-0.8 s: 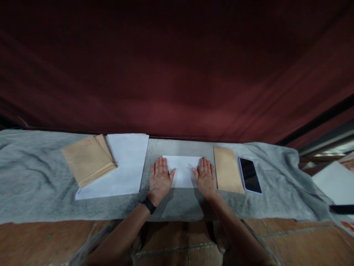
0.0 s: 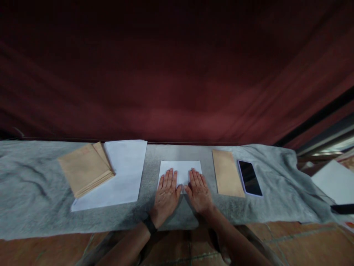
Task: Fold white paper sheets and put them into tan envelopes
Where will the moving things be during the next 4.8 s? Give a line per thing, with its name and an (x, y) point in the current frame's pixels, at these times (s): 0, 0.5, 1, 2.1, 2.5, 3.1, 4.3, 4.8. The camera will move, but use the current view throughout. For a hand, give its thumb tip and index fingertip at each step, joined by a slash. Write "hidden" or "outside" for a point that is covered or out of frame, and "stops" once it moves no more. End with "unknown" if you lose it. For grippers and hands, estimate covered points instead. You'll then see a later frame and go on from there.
folded white paper sheet: (180, 177) (181, 177) (181, 176) (183, 177) (181, 178) (181, 177) (175, 157) (183, 172)
left hand: (179, 187)/(176, 173) (179, 185)/(170, 172) (174, 183)/(170, 172) (176, 172)/(168, 162) (172, 173)/(168, 162) (172, 173)/(165, 163) (168, 162)/(173, 157) (167, 170)/(165, 163)
right hand: (185, 187)/(190, 172) (194, 185)/(201, 172) (181, 176)/(181, 167) (193, 171)/(197, 161) (183, 178)/(185, 166) (194, 177)/(198, 166) (202, 164)/(195, 165) (201, 172)/(198, 171)

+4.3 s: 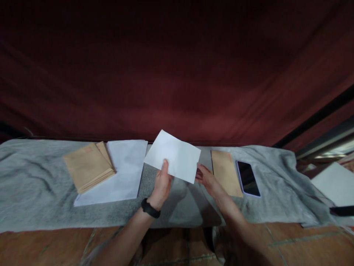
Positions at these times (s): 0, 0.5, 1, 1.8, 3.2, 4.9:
folded white paper sheet: (173, 157) (181, 171) (181, 179) stops
left hand: (166, 161)/(171, 157) (165, 168)/(164, 163) (161, 185)/(165, 171) (182, 181)/(177, 168) (174, 178)/(170, 166) unknown
right hand: (199, 164)/(194, 164) (199, 171)/(197, 171) (199, 175)/(197, 175) (200, 173)/(201, 167) (189, 177)/(196, 165) (178, 185)/(181, 172)

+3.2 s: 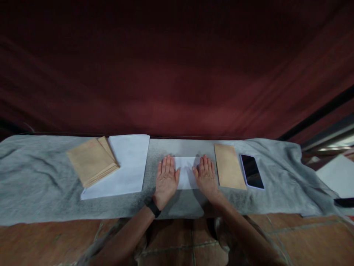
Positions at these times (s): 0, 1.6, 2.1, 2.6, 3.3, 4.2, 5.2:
right hand: (193, 170)/(199, 159) (181, 179)/(184, 166) (181, 179)/(184, 166) (182, 176)/(184, 166) (186, 167)/(187, 158) (185, 177)/(188, 165) (191, 177)/(195, 163)

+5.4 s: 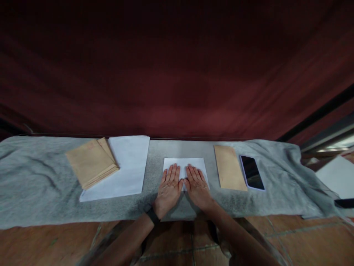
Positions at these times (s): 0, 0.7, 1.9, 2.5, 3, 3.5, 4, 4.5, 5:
folded white paper sheet: (184, 174) (184, 175) (184, 174) (188, 168) (191, 165) (185, 174) stops
left hand: (181, 181)/(180, 168) (179, 171)/(175, 160) (171, 171)/(164, 162) (173, 165)/(175, 162) (179, 176)/(177, 164) (167, 173)/(166, 156) (186, 182)/(187, 170) (183, 176)/(186, 165) (179, 173)/(172, 162)
right hand: (186, 181)/(186, 169) (188, 171)/(190, 161) (188, 182)/(193, 168) (184, 183)/(182, 168) (207, 165)/(202, 161) (207, 179)/(206, 168) (206, 179)/(204, 172) (186, 171)/(186, 162) (192, 170)/(198, 159)

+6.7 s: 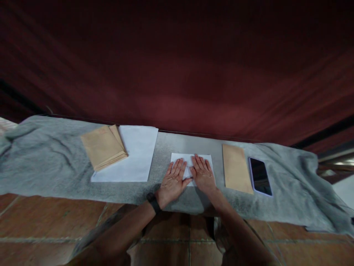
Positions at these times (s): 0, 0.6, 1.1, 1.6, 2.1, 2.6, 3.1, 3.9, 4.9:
folded white paper sheet: (191, 170) (193, 170) (193, 170) (196, 161) (191, 161) (192, 171) stops
left hand: (190, 180)/(186, 164) (192, 181)/(192, 167) (191, 180)/(192, 167) (197, 172)/(197, 158) (184, 162)/(183, 157) (172, 173)/(175, 156) (172, 175)/(177, 161) (187, 176)/(190, 164) (184, 167)/(185, 157)
right hand: (192, 169)/(192, 158) (204, 171)/(209, 160) (210, 168)/(211, 165) (218, 157)/(209, 159) (208, 166)/(205, 162) (209, 167)/(205, 164) (209, 167)/(210, 162) (190, 173)/(189, 163) (191, 174)/(190, 163)

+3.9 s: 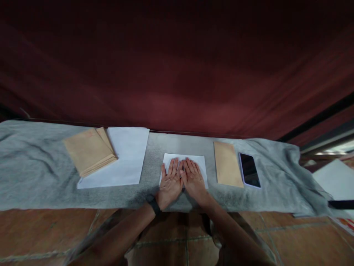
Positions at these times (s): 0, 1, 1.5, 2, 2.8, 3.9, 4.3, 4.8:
left hand: (181, 175)/(183, 163) (177, 166)/(178, 156) (188, 178)/(187, 164) (189, 180)/(186, 164) (180, 169)/(178, 157) (179, 177)/(178, 164) (179, 185)/(177, 170) (172, 181)/(167, 167)
right hand: (183, 172)/(182, 163) (184, 173)/(183, 162) (190, 173)/(189, 161) (195, 170)/(199, 158) (186, 169)/(188, 159) (190, 173)/(192, 162) (188, 187)/(191, 173) (200, 183)/(206, 173)

